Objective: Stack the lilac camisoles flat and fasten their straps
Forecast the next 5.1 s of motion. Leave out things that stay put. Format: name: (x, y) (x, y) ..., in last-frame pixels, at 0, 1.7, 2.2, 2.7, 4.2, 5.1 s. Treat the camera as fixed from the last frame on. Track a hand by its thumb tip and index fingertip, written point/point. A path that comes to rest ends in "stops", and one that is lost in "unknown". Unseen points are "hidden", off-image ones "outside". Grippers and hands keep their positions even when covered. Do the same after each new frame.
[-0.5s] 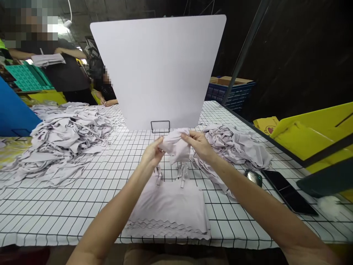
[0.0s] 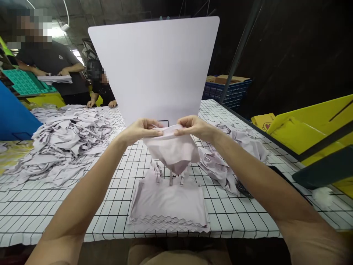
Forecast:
lilac camisole with scalloped hem: (172, 149) hidden hidden (181, 170) (160, 134) (167, 172)
right hand: (171, 136)/(175, 134) (268, 181)/(288, 180) (206, 176)/(211, 173) (237, 166)/(237, 167) (193, 117)/(198, 117) (196, 171)/(195, 174)

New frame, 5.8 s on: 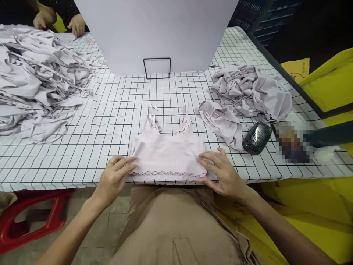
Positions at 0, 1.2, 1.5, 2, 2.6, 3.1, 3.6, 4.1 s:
lilac camisole with scalloped hem: (168, 155) (169, 155) (162, 153) (166, 159) (159, 151) (165, 153) (166, 158) (164, 158)
left hand: (129, 166)/(141, 165) (139, 109)/(140, 108) (142, 113)/(145, 108) (144, 140)/(148, 144) (162, 166)/(169, 161) (159, 127)/(159, 133) (155, 140)/(159, 142) (152, 138)/(153, 142)
right hand: (197, 175)/(193, 160) (153, 100)/(149, 102) (150, 107)/(145, 108) (161, 120)/(155, 122) (155, 154)/(159, 160) (153, 162)/(157, 167) (152, 139)/(157, 141) (150, 142)/(148, 139)

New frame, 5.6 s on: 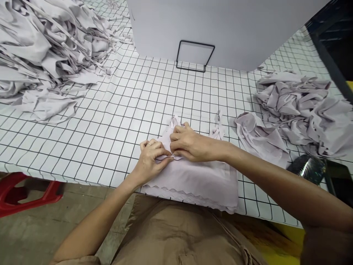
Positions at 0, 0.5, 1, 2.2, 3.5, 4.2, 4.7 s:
lilac camisole with scalloped hem: (190, 176) (191, 176) (191, 174) (195, 171) (188, 169) (194, 172) (206, 180)
left hand: (172, 156)/(170, 159) (172, 157)/(170, 158) (172, 157)/(169, 159) (172, 156)/(169, 157) (158, 179)/(155, 155) (226, 134)/(222, 128) (253, 139)/(236, 146)
right hand: (173, 151)/(179, 157) (170, 152)/(178, 157) (170, 126)/(177, 132) (187, 120)/(183, 126) (217, 193)/(225, 166) (243, 105)/(241, 107) (245, 137)/(239, 137)

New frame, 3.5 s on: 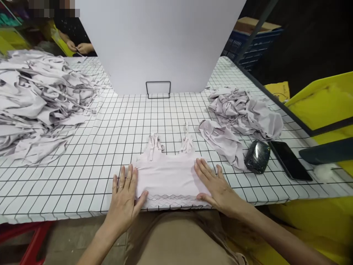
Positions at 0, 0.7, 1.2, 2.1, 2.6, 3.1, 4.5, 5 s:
lilac camisole with scalloped hem: (168, 175) (173, 176) (177, 178) (179, 178) (178, 178) (177, 177) (175, 180) (175, 180)
left hand: (144, 191)/(136, 168) (179, 139)/(180, 136) (195, 138)/(190, 146) (180, 158)/(177, 158) (187, 152)/(180, 153) (180, 163)/(177, 159) (179, 166)/(178, 169) (178, 166)/(176, 169)
right hand: (195, 190)/(194, 164) (189, 118)/(190, 120) (192, 138)/(190, 140) (189, 143)/(184, 142) (181, 152)/(179, 154) (184, 152)/(185, 156) (183, 162)/(187, 166) (177, 161)/(179, 168)

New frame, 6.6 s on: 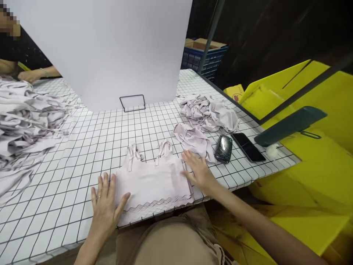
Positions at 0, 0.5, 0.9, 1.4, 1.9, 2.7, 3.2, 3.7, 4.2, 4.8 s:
lilac camisole with scalloped hem: (194, 141) (195, 129) (160, 119) (142, 115) (154, 131) (143, 108) (140, 123) (150, 175) (151, 180) (156, 182)
left hand: (125, 191)/(114, 172) (131, 152)/(132, 147) (164, 109)/(162, 110) (104, 92)/(105, 94) (133, 90)/(134, 106) (88, 97)/(77, 100) (100, 129)/(99, 130) (107, 196)/(117, 191) (131, 197)/(133, 178) (116, 142)/(117, 139)
right hand: (181, 169)/(179, 153) (192, 107)/(191, 111) (145, 81)/(146, 86) (147, 87)/(152, 97) (136, 99)/(147, 96) (175, 73)/(184, 76) (170, 116)/(172, 116) (187, 173)/(180, 176) (172, 212)/(164, 178) (123, 129)/(129, 132)

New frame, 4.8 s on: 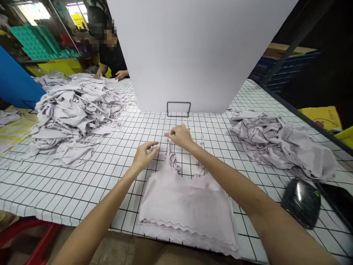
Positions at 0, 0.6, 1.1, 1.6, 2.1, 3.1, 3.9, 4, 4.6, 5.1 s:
lilac camisole with scalloped hem: (186, 202) (185, 204) (188, 211) (188, 204) (185, 206) (184, 205) (185, 202) stops
left hand: (159, 146)/(160, 143) (161, 146)/(161, 151) (168, 163)/(164, 162) (166, 185)/(164, 180) (167, 187)/(165, 187) (167, 189)/(162, 190) (167, 190)/(162, 184) (166, 189)/(160, 182) (165, 202)/(157, 177) (186, 157)/(195, 143)
right hand: (166, 134)/(170, 137) (164, 148)/(167, 155) (162, 161)/(158, 158) (173, 172)/(175, 176) (166, 182)/(170, 186) (161, 185)/(166, 188) (160, 147)/(164, 154) (162, 147)/(165, 154) (208, 212)/(207, 182) (200, 147)/(200, 149)

